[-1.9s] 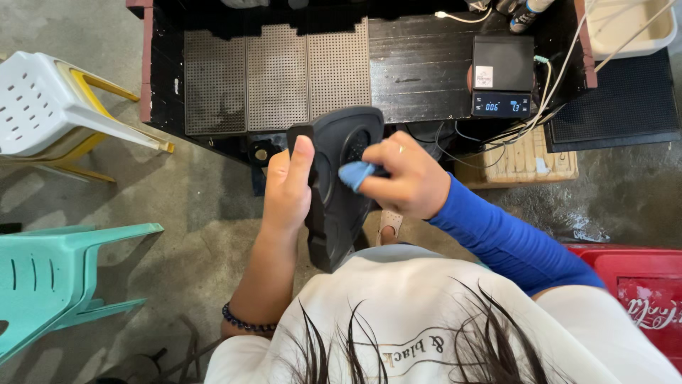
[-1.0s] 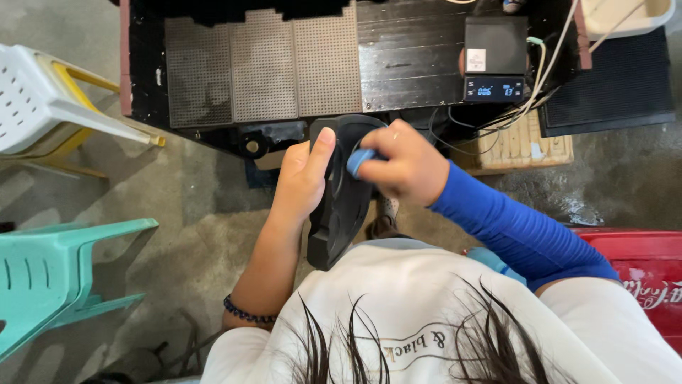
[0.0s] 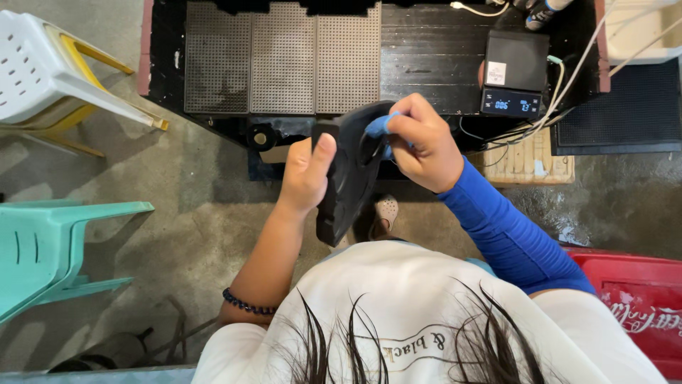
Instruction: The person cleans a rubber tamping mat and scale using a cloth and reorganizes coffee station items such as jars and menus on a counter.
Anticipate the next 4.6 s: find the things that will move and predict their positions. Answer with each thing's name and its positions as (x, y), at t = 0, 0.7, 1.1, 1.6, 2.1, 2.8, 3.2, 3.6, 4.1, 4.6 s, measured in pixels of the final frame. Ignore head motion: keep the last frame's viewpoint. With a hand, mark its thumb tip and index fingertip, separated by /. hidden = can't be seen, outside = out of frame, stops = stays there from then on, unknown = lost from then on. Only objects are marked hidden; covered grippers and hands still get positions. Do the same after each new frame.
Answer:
black rubber tamping mat: (346, 171) (350, 149) (350, 137) (351, 150) (360, 157) (340, 146) (359, 164) (358, 184) (360, 176) (359, 177)
blue cleaning cloth: (380, 128) (371, 199) (364, 156) (399, 128) (384, 152) (398, 162) (393, 170) (407, 138) (415, 147) (400, 151)
left hand: (324, 138)/(332, 162) (342, 172)/(350, 120) (319, 164)/(324, 171) (284, 146)/(316, 117) (302, 149)/(337, 121) (248, 150)/(285, 110) (301, 189)/(329, 148) (294, 138)/(332, 140) (300, 118)/(347, 115) (320, 115)/(360, 129)
right hand: (397, 141)/(379, 133) (384, 148)/(379, 152) (375, 174)/(362, 158) (410, 152)/(403, 139) (397, 181)/(380, 158) (412, 183)/(401, 165) (400, 185)/(393, 173) (426, 150)/(410, 146) (421, 152)/(404, 141) (414, 165)/(398, 161)

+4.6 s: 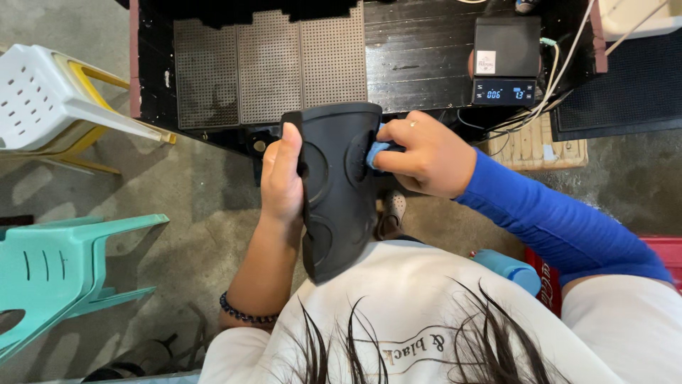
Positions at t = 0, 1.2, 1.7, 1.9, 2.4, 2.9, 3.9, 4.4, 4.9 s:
black rubber tamping mat: (336, 183) (275, 186) (279, 182) (290, 169) (250, 163) (257, 187) (315, 165) (321, 166) (324, 141)
blue cleaning cloth: (377, 154) (352, 173) (401, 146) (332, 190) (339, 184) (347, 177) (353, 124) (363, 160) (330, 176)
left hand: (289, 126)/(334, 135) (181, 159)/(215, 134) (188, 157)/(217, 129) (238, 137)/(274, 123) (183, 148)/(212, 122) (167, 171)/(200, 142) (251, 138)/(290, 107) (257, 149)/(290, 116) (280, 144)/(302, 166)
right hand: (393, 167)/(375, 164) (369, 169)/(376, 166) (452, 190)/(410, 165) (333, 202)/(317, 198) (285, 169)/(277, 167) (358, 145)/(353, 150) (360, 175)/(362, 166) (370, 164)/(368, 143) (329, 179)/(328, 160)

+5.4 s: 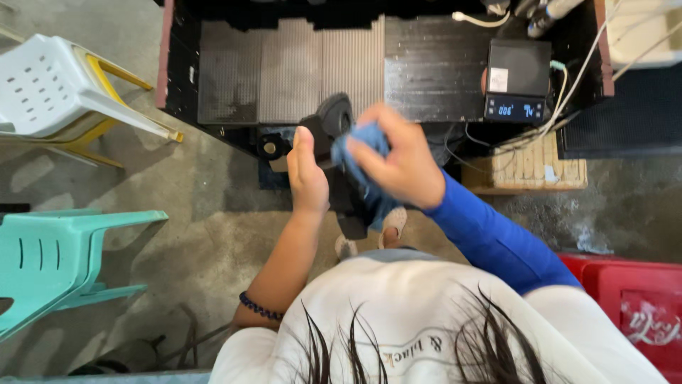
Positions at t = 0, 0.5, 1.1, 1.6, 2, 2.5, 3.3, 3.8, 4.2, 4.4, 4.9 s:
black rubber tamping mat: (332, 160) (352, 203) (344, 150) (342, 142) (350, 123) (360, 145) (360, 134) (351, 107) (381, 124) (378, 123) (359, 147)
blue cleaning cloth: (364, 160) (336, 151) (357, 166) (373, 195) (376, 190) (440, 179) (426, 121) (460, 160) (447, 128) (402, 156) (416, 80)
left hand: (304, 131)/(328, 132) (315, 136)/(327, 150) (325, 142)/(340, 139) (292, 138)/(318, 127) (294, 129)/(316, 113) (294, 125)/(323, 110) (287, 99)/(332, 87) (281, 83)/(311, 65) (304, 89)/(333, 81) (347, 105)/(350, 106) (352, 108)/(377, 98)
right hand: (347, 153)/(356, 137) (328, 158)/(338, 137) (349, 172)/(359, 153) (368, 207)/(372, 188) (374, 197)/(380, 181) (427, 145)/(436, 134) (414, 102)/(430, 106) (467, 111)/(457, 114) (449, 117)/(427, 121) (394, 159)/(399, 143) (410, 82)/(429, 48)

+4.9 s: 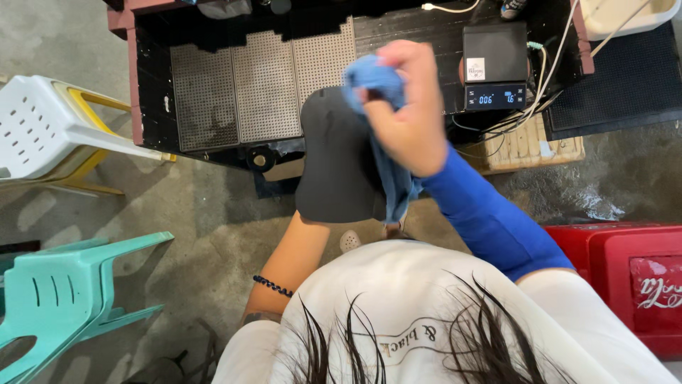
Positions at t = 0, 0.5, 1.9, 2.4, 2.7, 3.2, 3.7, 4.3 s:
black rubber tamping mat: (339, 158) (334, 145) (365, 174) (331, 138) (365, 134) (311, 192) (317, 210) (309, 212)
blue cleaning cloth: (378, 96) (356, 165) (383, 113) (385, 179) (406, 172) (427, 92) (385, 76) (384, 144)
left hand: (326, 120)/(351, 105) (317, 129)/(344, 116) (348, 136)/(373, 129) (323, 108)/(329, 95) (321, 123)/(343, 112) (297, 153)/(310, 153) (301, 184)/(307, 181) (295, 186)/(300, 181)
right hand: (373, 98)/(386, 63) (321, 199)/(309, 177) (375, 116)/(391, 106) (379, 177)/(386, 164) (397, 164)/(397, 142) (440, 14)/(445, 10) (369, 48)/(364, 19) (394, 144)/(385, 144)

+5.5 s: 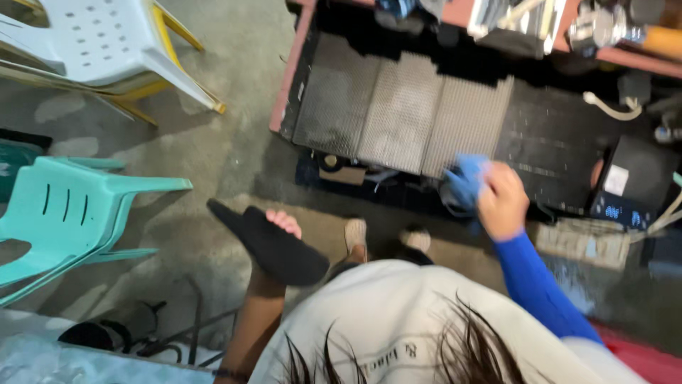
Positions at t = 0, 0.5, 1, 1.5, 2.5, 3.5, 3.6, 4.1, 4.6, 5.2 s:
black rubber tamping mat: (270, 244) (431, 186) (535, 184) (528, 174) stops
blue cleaning cloth: (467, 183) (321, 98) stops
portafilter with wooden handle: (629, 34) (629, 34) (629, 34) (629, 34) (629, 34) outside outside outside hidden hidden
tamper with glossy black knob: hidden hidden hidden hidden outside outside outside (644, 55) (552, 166) (534, 164)
left hand: (259, 219)/(268, 222) (389, 171)/(409, 169) (506, 213)/(505, 217) (490, 194)/(489, 204) (605, 131)/(597, 127) (617, 9)/outside (607, 10)/outside (630, 65)/(610, 57) (546, 172)/(542, 154) (529, 181)/(534, 150)
right hand: (486, 186)/(484, 176) (463, 226)/(473, 203) (569, 172)/(579, 147) (538, 211)/(548, 181) (622, 146)/(632, 122) outside outside outside outside (605, 26)/outside

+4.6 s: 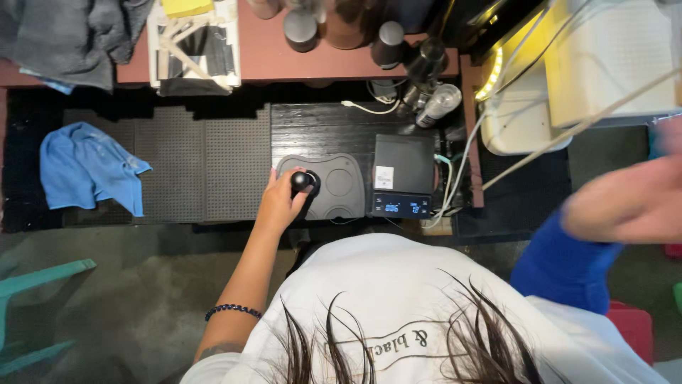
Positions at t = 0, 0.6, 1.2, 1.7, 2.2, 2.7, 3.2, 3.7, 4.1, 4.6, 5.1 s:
tamper with glossy black knob: (303, 181) (291, 183) (295, 184) (294, 181) (290, 181) (296, 181) (292, 180) (284, 180) stops
round dark coffee distributor: (302, 29) (293, 26) (332, 182) stops
black cylindrical coffee stirrer tool: (388, 43) (388, 43) (388, 43) (388, 43) (388, 43) (320, 151) (311, 163) stops
gray towel bunched with blue checkered cloth: (69, 37) (69, 37) (69, 37) (69, 37) (69, 37) (69, 37) (69, 37) (69, 37) outside outside (10, 160)
left hand: (309, 186)/(300, 170) (298, 198)/(292, 168) (296, 198)/(294, 172) (298, 197)/(292, 172) (292, 206)/(285, 159) (295, 196)/(291, 167) (292, 197)/(288, 168) (159, 44)/(111, 24) (86, 1)/outside (88, 171)/(47, 144) (137, 12)/(132, 6)
right hand: (601, 102)/(632, 85) (280, 44)/(289, 10) (324, 193)/(328, 166) (327, 192)/(335, 164) (369, 80)/(396, 41) (316, 160)/(318, 134) (312, 174)/(303, 151) (269, 110)/(258, 76) (152, 63)/(145, 21) (172, 28)/(170, 1) outside

